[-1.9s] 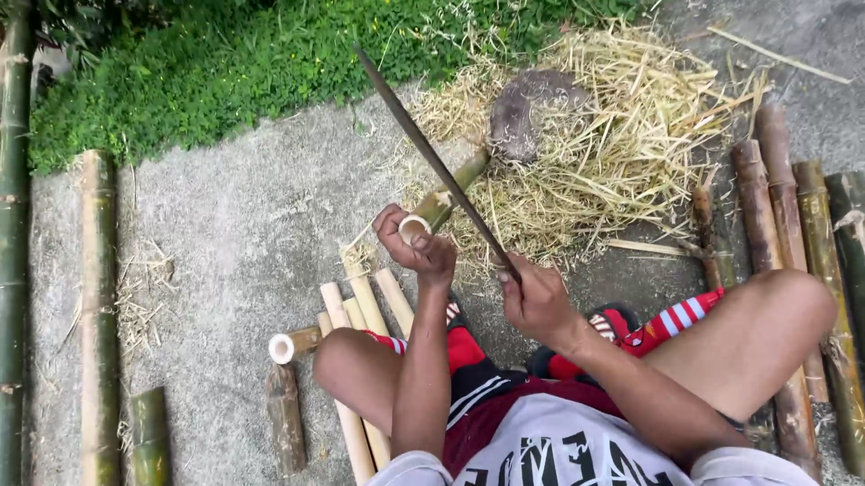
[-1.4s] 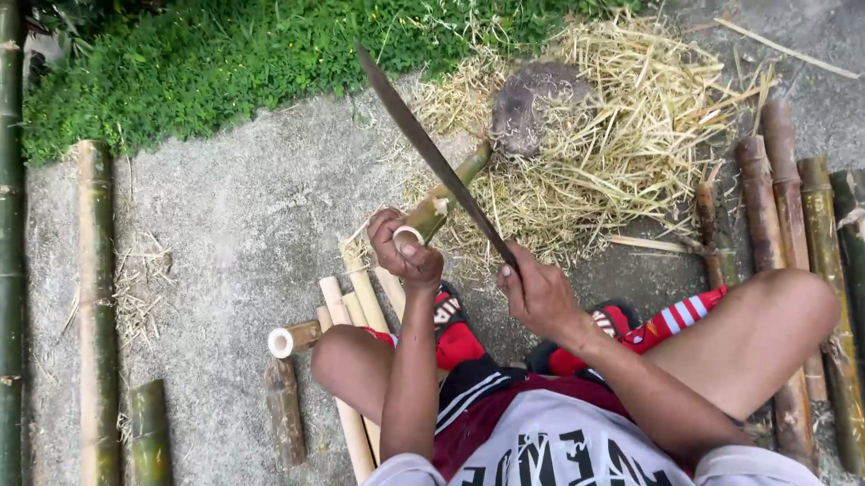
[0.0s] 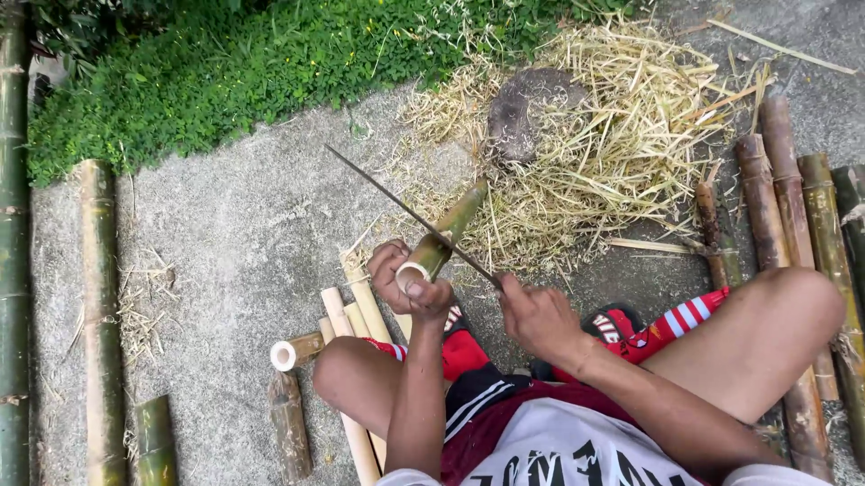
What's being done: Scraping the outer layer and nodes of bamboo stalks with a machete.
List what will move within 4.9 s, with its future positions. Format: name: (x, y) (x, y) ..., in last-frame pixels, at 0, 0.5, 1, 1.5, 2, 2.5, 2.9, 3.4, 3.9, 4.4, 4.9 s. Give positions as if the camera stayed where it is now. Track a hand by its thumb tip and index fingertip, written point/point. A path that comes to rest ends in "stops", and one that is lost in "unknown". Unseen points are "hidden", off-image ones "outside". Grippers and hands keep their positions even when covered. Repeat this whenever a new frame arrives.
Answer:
machete: (439, 236) (441, 226) (434, 228) (428, 231) (453, 219) (430, 248) (435, 245) (441, 241) (442, 234) (433, 236) (487, 222)
left hand: (414, 277)/(402, 252) (418, 273)/(404, 252) (420, 275)/(405, 252) (417, 284)/(402, 256) (421, 295)/(406, 264) (413, 289)/(401, 267) (420, 298)/(406, 267) (427, 288)/(415, 262) (421, 286)/(408, 264) (412, 282)/(401, 263) (400, 286)/(389, 262)
right hand: (504, 293)/(504, 275) (507, 291)/(502, 270) (508, 305)/(506, 281) (509, 300)/(506, 284) (515, 292)/(512, 274) (504, 303)/(500, 282) (510, 305)/(507, 283) (506, 300)/(504, 280) (511, 303)/(509, 280) (501, 291)/(499, 273) (521, 285)/(521, 273)

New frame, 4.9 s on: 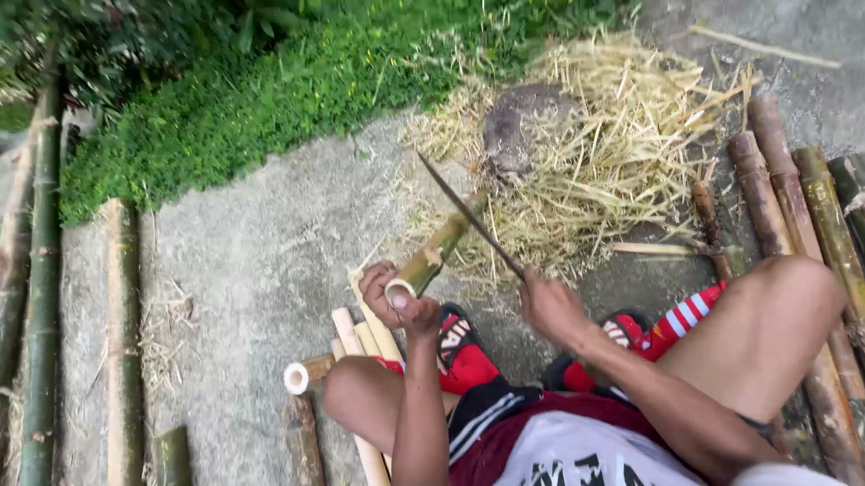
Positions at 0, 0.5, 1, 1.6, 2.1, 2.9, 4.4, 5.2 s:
machete: (484, 232) (462, 273) (473, 277) (460, 275) (460, 281) (472, 285) (538, 167) (513, 185)
green-yellow bamboo stalk: (437, 250) (421, 243) (416, 250) (419, 243) (419, 246) (415, 239) (409, 196) (400, 174)
left hand: (398, 294)/(387, 273) (365, 289)/(360, 265) (356, 291)/(352, 266) (352, 270)/(354, 254) (356, 276)/(355, 259) (348, 270)/(351, 257) (351, 203)/(318, 202) (380, 184)/(343, 177)
right hand: (520, 292)/(519, 281) (468, 296)/(464, 299) (475, 296)/(471, 298) (466, 302)/(464, 303) (464, 305)/(457, 300) (471, 306)/(464, 304) (567, 243)/(564, 223) (537, 216)/(542, 226)

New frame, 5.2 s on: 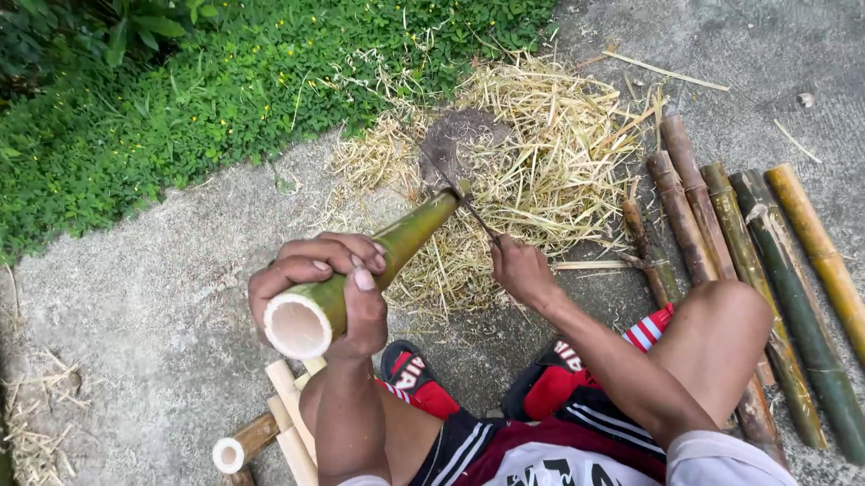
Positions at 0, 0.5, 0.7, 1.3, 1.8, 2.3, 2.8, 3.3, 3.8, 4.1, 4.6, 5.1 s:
machete: (468, 207) (473, 199) (457, 175) (461, 148) (470, 157) (474, 153) (454, 174) (449, 182) (455, 187) stops
left hand: (362, 269)/(311, 266) (368, 267)/(318, 260) (364, 261)/(315, 257) (370, 277)/(321, 273) (368, 296)/(321, 291) (312, 283)/(259, 293) (328, 278)/(277, 290) (331, 280)/(281, 293) (341, 278)/(292, 290) (341, 282)/(288, 292) (347, 286)/(291, 293) (346, 281)/(295, 292)
right hand: (497, 238)/(501, 247) (500, 241)/(505, 251) (502, 238)/(500, 240) (504, 239)/(504, 244) (509, 230)/(506, 237) (511, 235)/(507, 228) (496, 235)/(492, 224) (495, 245)/(491, 232) (498, 245)/(496, 245) (497, 232)/(500, 235) (502, 240)/(504, 246) (505, 241)/(508, 243)

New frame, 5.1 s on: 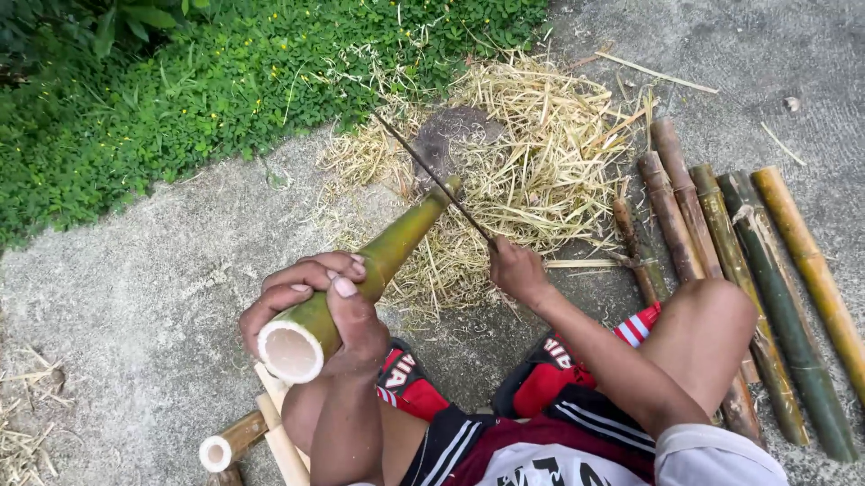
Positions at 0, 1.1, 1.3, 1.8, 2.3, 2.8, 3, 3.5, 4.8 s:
machete: (449, 196) (444, 191) (444, 177) (447, 179) (449, 186) (460, 194) (472, 191) (454, 192) (508, 47)
green-yellow bamboo stalk: (378, 261) (373, 257) (375, 254) (376, 256) (374, 257) (358, 253) (346, 254) (344, 252) (481, 70)
left hand: (346, 279)/(294, 290) (331, 308)/(284, 310) (333, 303)/(287, 309) (337, 299)/(290, 303) (335, 296)/(290, 299) (295, 288)/(250, 295) (265, 292)/(221, 303) (244, 270)/(212, 285) unknown
right hand: (496, 245)/(499, 247) (486, 238)/(489, 243) (487, 233)/(486, 232) (488, 236)/(485, 235) (486, 233)/(490, 235) (488, 238)/(489, 242) (499, 229)/(502, 237) (490, 240)/(494, 245) (477, 95)/(478, 64)

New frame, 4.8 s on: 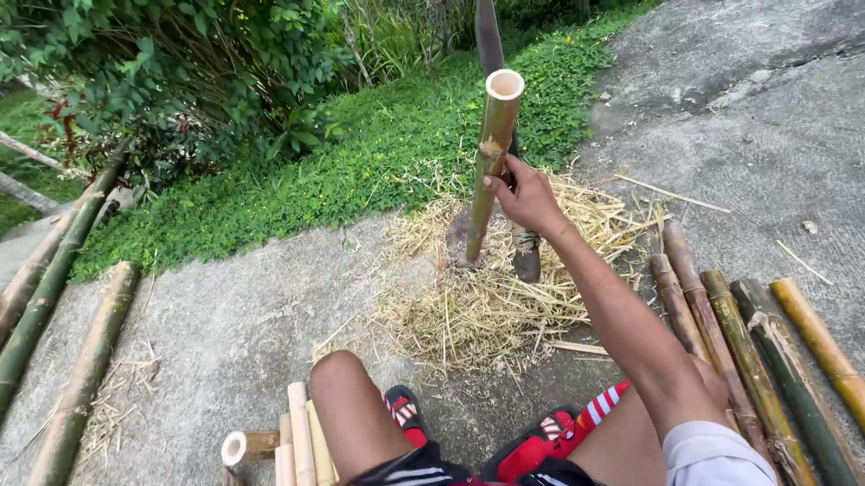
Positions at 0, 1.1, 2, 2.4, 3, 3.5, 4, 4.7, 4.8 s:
machete: (511, 149) (467, 214) (369, 298) (334, 317) (358, 300) (333, 309) (352, 297) (342, 304) (358, 300)
green-yellow bamboo stalk: (491, 162) (399, 258) (391, 293) (384, 296) (387, 298) (387, 292) (375, 294) (383, 293) (382, 296)
right hand: (486, 178)/(491, 159) (470, 275)/(477, 225) (425, 357)/(420, 330) (418, 370)/(409, 343) stops

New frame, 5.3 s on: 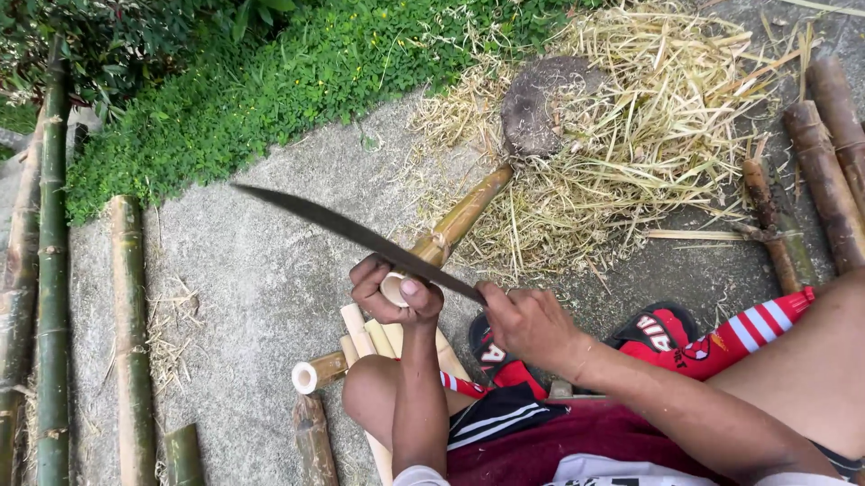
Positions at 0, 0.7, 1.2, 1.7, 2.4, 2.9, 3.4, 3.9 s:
machete: (392, 252) (410, 244) (390, 262) (406, 247) (381, 255) (401, 246) (441, 227) (419, 239)
left hand: (404, 284)/(382, 274) (403, 296)/(382, 279) (392, 285)/(374, 274) (391, 270)/(375, 270) (393, 281)/(379, 278) (393, 285)/(378, 279) (391, 279)/(376, 276) (398, 283)/(384, 278)
right hand: (490, 308)/(483, 284) (490, 308)/(488, 286) (494, 305)/(489, 286) (494, 306)/(490, 284) (486, 311)/(480, 287) (489, 301)/(486, 283) (507, 280)/(508, 272) (492, 307)/(491, 289)

